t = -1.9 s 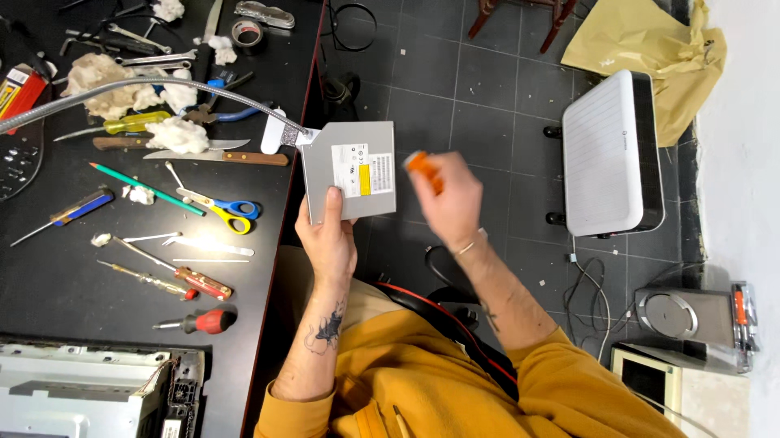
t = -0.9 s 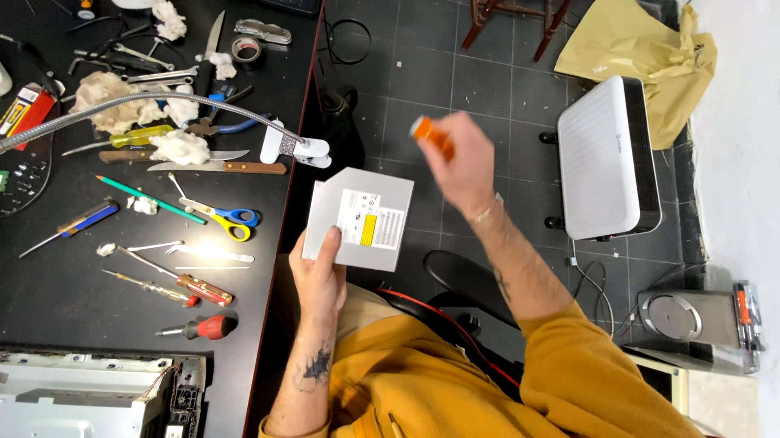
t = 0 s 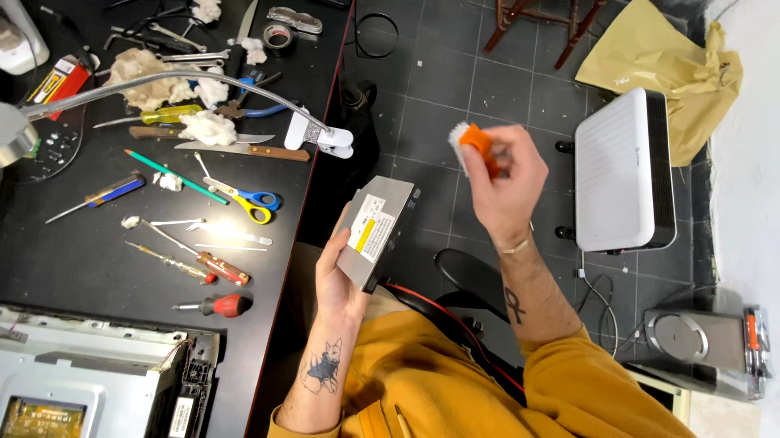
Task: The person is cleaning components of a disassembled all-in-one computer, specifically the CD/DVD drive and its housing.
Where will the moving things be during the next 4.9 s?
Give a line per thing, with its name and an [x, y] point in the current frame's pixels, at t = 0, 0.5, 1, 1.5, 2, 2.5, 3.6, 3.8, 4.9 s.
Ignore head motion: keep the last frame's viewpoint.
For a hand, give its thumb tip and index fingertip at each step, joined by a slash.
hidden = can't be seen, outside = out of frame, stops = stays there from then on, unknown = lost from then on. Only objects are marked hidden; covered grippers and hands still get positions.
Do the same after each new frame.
silver slim CD/DVD drive: [373, 229] [377, 230] [370, 230] [378, 239] [369, 233] [363, 237] [266, 379] [239, 413] hidden
orange brush with white bristles: [473, 147] [417, 225] [408, 229] [439, 190] [437, 181] [442, 178] [306, 232] [283, 246] [225, 195]
left hand: [348, 231]/[350, 203] [367, 245]/[335, 212] [361, 248]/[328, 218] [374, 258]/[366, 245] [364, 263]/[369, 255] [366, 289]/[382, 273] [269, 416]/[239, 420] outside unknown
right hand: [464, 142]/[480, 132] [399, 229]/[398, 214] [391, 238]/[394, 215] [440, 173]/[439, 164] [421, 183]/[431, 168] [433, 182]/[441, 167] [312, 246]/[305, 242] [288, 262]/[282, 253] [225, 223]/[219, 216]

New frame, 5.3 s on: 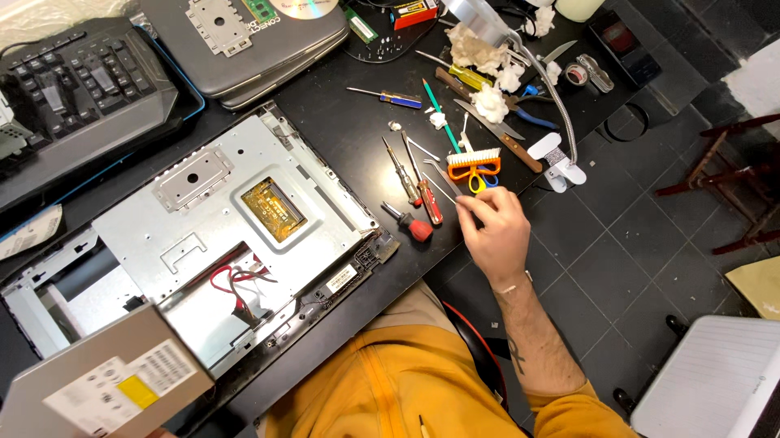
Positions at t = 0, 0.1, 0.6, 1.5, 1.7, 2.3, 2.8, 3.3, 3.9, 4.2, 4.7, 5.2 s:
silver slim CD/DVD drive: hidden hidden [70, 418] [130, 382] [131, 380] [142, 379] [108, 402] [110, 404] [109, 404] [112, 404] stops
thin wooden stick: [441, 189] [441, 189] [438, 178] [282, 382] [250, 404] [194, 365] [188, 342] [194, 347] [193, 350] [202, 345] [192, 348] [192, 346]
right hand: [461, 205]/[461, 201] [455, 204]/[455, 203] [447, 188]/[457, 189] [246, 392]/[238, 391] [215, 407]/[205, 415] [149, 374]/[144, 386] [186, 346]/[177, 353] [189, 352]/[186, 356] [183, 352]/[179, 365] [201, 345]/[194, 359] [186, 352]/[181, 357] [192, 351]/[181, 357]

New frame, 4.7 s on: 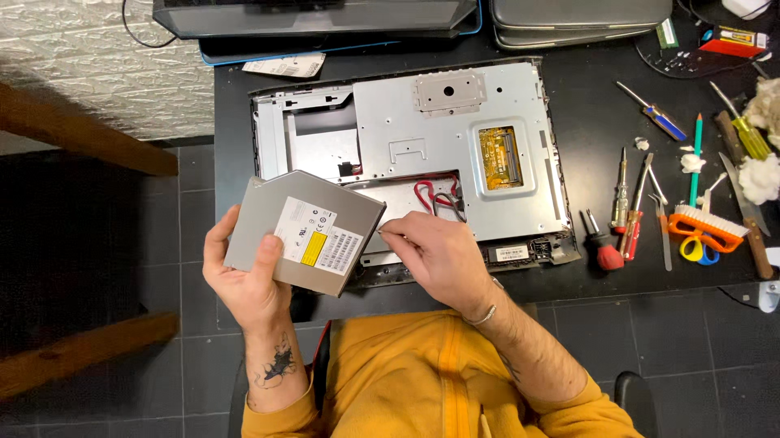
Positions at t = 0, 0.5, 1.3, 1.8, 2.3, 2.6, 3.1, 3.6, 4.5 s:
silver slim CD/DVD drive: [306, 231] [307, 230] [289, 231] [260, 223] [278, 214] [280, 216] [293, 212] stops
thin wooden stick: [380, 231] [382, 229] [404, 245] [422, 248] [433, 266] [451, 266] [496, 290] [567, 292] [587, 293]
left hand: [276, 233]/[237, 212] [274, 229]/[240, 210] [251, 227]/[229, 206] [234, 212]/[209, 202] [262, 186]/[243, 184] [265, 185]/[244, 180] [500, 293]/[511, 276] [567, 272]/[567, 274] [592, 260]/[593, 264]
right hand: [387, 232]/[379, 233] [390, 235]/[381, 233] [414, 249]/[398, 256] [429, 254]/[417, 251] [447, 262]/[429, 271] [459, 267]/[444, 277] [506, 294]/[490, 303] [570, 298]/[567, 295] [594, 306]/[575, 306]

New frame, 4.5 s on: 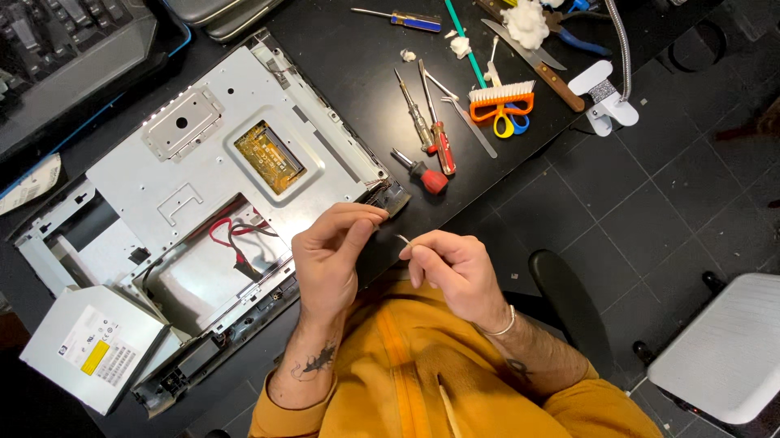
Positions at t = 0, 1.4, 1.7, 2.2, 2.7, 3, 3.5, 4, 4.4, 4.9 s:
thin wooden stick: [406, 241] [499, 192] [529, 185] [532, 183] [535, 194] [533, 193] [524, 186] [524, 188] [517, 183] [524, 182]
left hand: [375, 217]/[382, 220] [456, 165]/[453, 164] [465, 95]/[461, 107] [509, 124]/[506, 99] [541, 185]/[543, 186] [537, 185]/[534, 185] [528, 181]/[528, 186] [527, 189]/[514, 177] [513, 184]/[495, 163] [497, 126]/[489, 113]
right hand: [417, 249]/[402, 259] [500, 204]/[494, 199] [530, 195]/[520, 190] [537, 195]/[519, 191] [534, 201]/[515, 214] [533, 197]/[514, 216] [522, 194]/[512, 194] [517, 193]/[515, 189] [524, 192]/[522, 186] [531, 191]/[529, 185]

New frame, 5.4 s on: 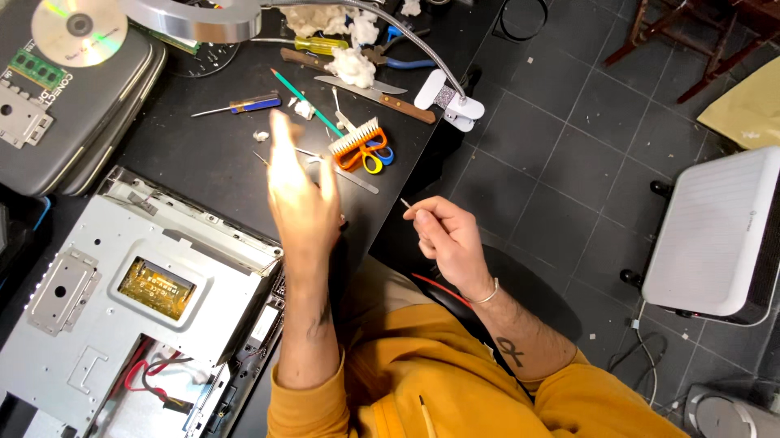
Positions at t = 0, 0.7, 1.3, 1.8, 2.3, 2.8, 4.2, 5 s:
orange brush with white bristles: [357, 142] [357, 142] [357, 142] [357, 142] [347, 152] [375, 244] [419, 255] [424, 212]
thin wooden stick: [407, 204] [374, 228] [391, 227] [374, 233] [326, 223] [349, 225] hidden [396, 246]
left hand: [330, 164]/[302, 125] [349, 213]/[354, 216] [388, 226]/[382, 217] [359, 224]/[369, 219] [329, 235]/[343, 227] [347, 239]/[363, 244] [380, 251]/[395, 259] [380, 253]/[393, 261]
right hand: [420, 214]/[406, 219] [388, 234]/[383, 234] [396, 234]/[396, 233] [386, 227]/[384, 220] [358, 160]/[346, 138] [364, 258]/[370, 218] [407, 242]/[425, 229] [417, 227]/[434, 211]

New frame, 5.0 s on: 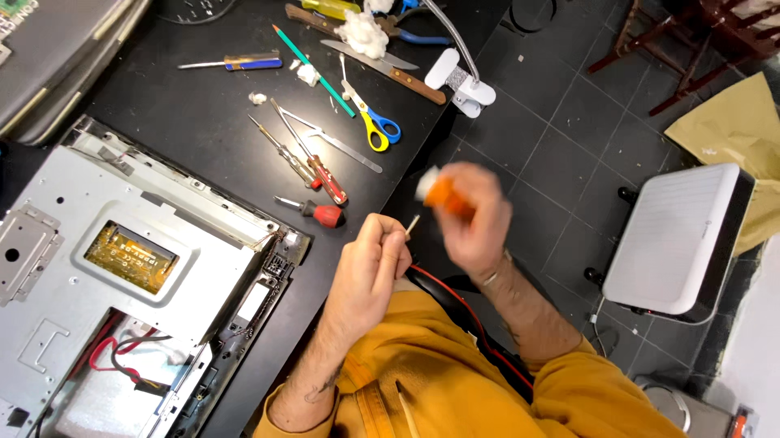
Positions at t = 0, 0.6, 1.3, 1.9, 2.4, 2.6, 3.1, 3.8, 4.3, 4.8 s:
orange brush with white bristles: [444, 192] [465, 194] [414, 224] [430, 221] [408, 225] [422, 219] [421, 226] [405, 188] [364, 98] [356, 96]
thin wooden stick: [411, 226] [405, 226] [393, 235] [398, 226] [387, 238] [383, 224] [390, 227] [361, 229] [354, 229] [378, 245]
left hand: [394, 233]/[406, 242] [394, 238]/[402, 240] [387, 241]/[395, 238] [386, 242]/[391, 236] [377, 243]/[387, 238] [370, 242]/[382, 238] [375, 247]/[388, 243] [347, 248]/[365, 245] [340, 246]/[353, 244] [361, 258]/[380, 262]
right hand: [435, 208]/[453, 193] [451, 208]/[471, 197] [414, 232]/[429, 230] [420, 230]/[437, 220] [407, 233]/[424, 224] [419, 226]/[436, 219] [413, 236]/[429, 221] [402, 194]/[418, 185] [372, 122]/[363, 103] [379, 239]/[372, 237]

